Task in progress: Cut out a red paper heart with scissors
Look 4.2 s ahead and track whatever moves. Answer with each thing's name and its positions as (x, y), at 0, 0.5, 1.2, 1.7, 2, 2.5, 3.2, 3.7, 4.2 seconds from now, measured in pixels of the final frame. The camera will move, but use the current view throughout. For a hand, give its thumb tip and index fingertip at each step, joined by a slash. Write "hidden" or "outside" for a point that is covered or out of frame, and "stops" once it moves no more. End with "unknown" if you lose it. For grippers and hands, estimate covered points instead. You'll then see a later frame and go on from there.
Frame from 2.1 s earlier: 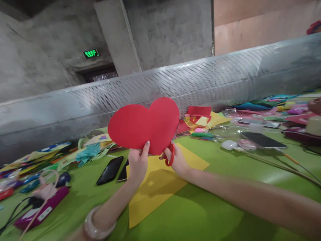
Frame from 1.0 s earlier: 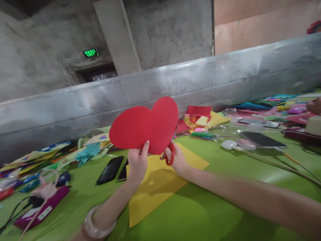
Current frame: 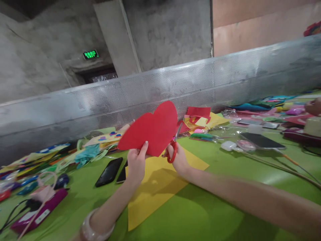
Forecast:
red paper heart: (152, 132) (159, 136) (152, 132) (151, 131) (154, 132) (160, 136) (164, 170) stops
red-handled scissors: (174, 144) (193, 129) (191, 126) (188, 128) (187, 127) (186, 124) (181, 132) (179, 136) (180, 146)
left hand: (149, 143)/(152, 144) (154, 144)/(155, 142) (149, 141)/(150, 140) (149, 140)/(150, 138) (150, 141)/(151, 138) (154, 145)/(157, 141) (143, 166)/(140, 166) (139, 165)/(130, 166) (142, 167)/(136, 162)
right hand: (166, 144)/(168, 148) (188, 125)/(188, 131) (184, 124)/(185, 130) (179, 124)/(182, 132) (178, 124)/(180, 130) (175, 127)/(178, 128) unknown

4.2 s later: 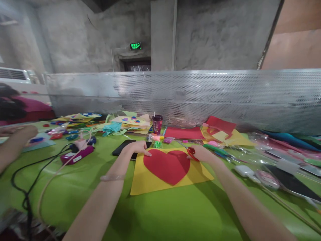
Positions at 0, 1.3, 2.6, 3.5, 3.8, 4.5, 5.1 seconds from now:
red paper heart: (168, 166) (180, 133) (173, 132) stops
red-handled scissors: (190, 151) (208, 133) (195, 140) stops
left hand: (150, 156)/(146, 150) (163, 131)/(161, 129) (161, 133)/(160, 131) stops
right hand: (187, 158)/(190, 154) (196, 131)/(200, 131) (189, 142)/(190, 144) (189, 142)/(190, 144) (188, 142)/(189, 144) (188, 141)/(189, 145) (190, 140)/(191, 144)

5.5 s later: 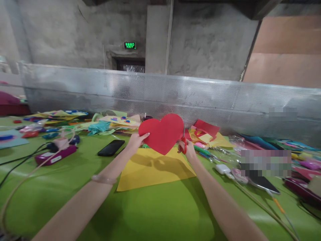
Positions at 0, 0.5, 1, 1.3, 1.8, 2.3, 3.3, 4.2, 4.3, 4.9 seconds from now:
red paper heart: (162, 134) (162, 134) (162, 134) (162, 134) (160, 133) (159, 133) (157, 151) (156, 148) (157, 148) (156, 151)
red-handled scissors: (184, 141) (184, 141) (183, 141) (183, 141) (182, 141) (184, 141) (181, 143) (178, 141) (178, 142) (178, 145)
left hand: (150, 133)/(149, 132) (150, 133)/(150, 132) (151, 134)/(150, 132) (150, 133)/(150, 132) (148, 132)/(148, 130) (148, 133)/(148, 132) (125, 121)/(126, 122) (125, 121)/(127, 119) (125, 122)/(127, 119) (125, 123)/(125, 117)
right hand: (179, 142)/(179, 145) (178, 142)/(178, 144) (177, 141)/(178, 144) (177, 141)/(178, 144) (176, 141)/(177, 145) (178, 140)/(180, 144) (172, 141)/(174, 149) (170, 138)/(171, 148) (170, 138)/(171, 148) (170, 142)/(170, 150)

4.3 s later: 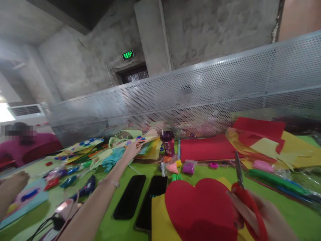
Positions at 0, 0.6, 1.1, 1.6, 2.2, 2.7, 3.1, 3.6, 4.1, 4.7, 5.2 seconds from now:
red paper heart: (202, 210) (201, 212) (203, 218) (202, 212) (216, 190) (214, 184) (192, 163) (198, 168) (200, 168) stops
red-handled scissors: (243, 193) (241, 196) (242, 194) (256, 180) (277, 178) (281, 176) (262, 184) (255, 185) (257, 186) stops
left hand: (141, 145)/(142, 140) (140, 147)/(139, 138) (142, 150)/(141, 145) (176, 191)/(170, 192) (179, 165)/(178, 164) (194, 180)/(189, 171) (176, 167)/(173, 161) (181, 169)/(177, 163) stops
right hand: (225, 190)/(227, 202) (225, 194)/(225, 202) (225, 193)/(229, 201) (239, 178)/(246, 185) (257, 174)/(259, 182) (257, 174)/(258, 176) (248, 185)/(255, 192) (245, 189)/(251, 195) (247, 190)/(250, 195) (246, 189)/(249, 194) (246, 189)/(252, 197)

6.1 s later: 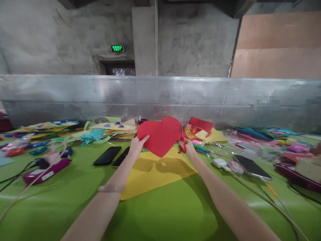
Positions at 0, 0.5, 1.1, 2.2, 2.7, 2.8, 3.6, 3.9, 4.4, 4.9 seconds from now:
red paper heart: (160, 137) (160, 136) (159, 135) (159, 136) (156, 126) (157, 124) (157, 143) stops
left hand: (149, 135)/(148, 134) (149, 135)/(148, 134) (149, 135)/(148, 133) (149, 134)/(147, 133) (147, 134)/(146, 133) (148, 136)/(147, 135) (149, 134)/(151, 139) (151, 140)/(149, 142) stops
right hand: (178, 142)/(179, 145) (178, 142)/(180, 146) (178, 142)/(181, 146) (180, 139)/(183, 142) (174, 140)/(176, 146) (173, 140)/(173, 147) (171, 141)/(176, 142) (176, 141)/(180, 144) (179, 149)/(181, 150) (177, 149)/(178, 150)

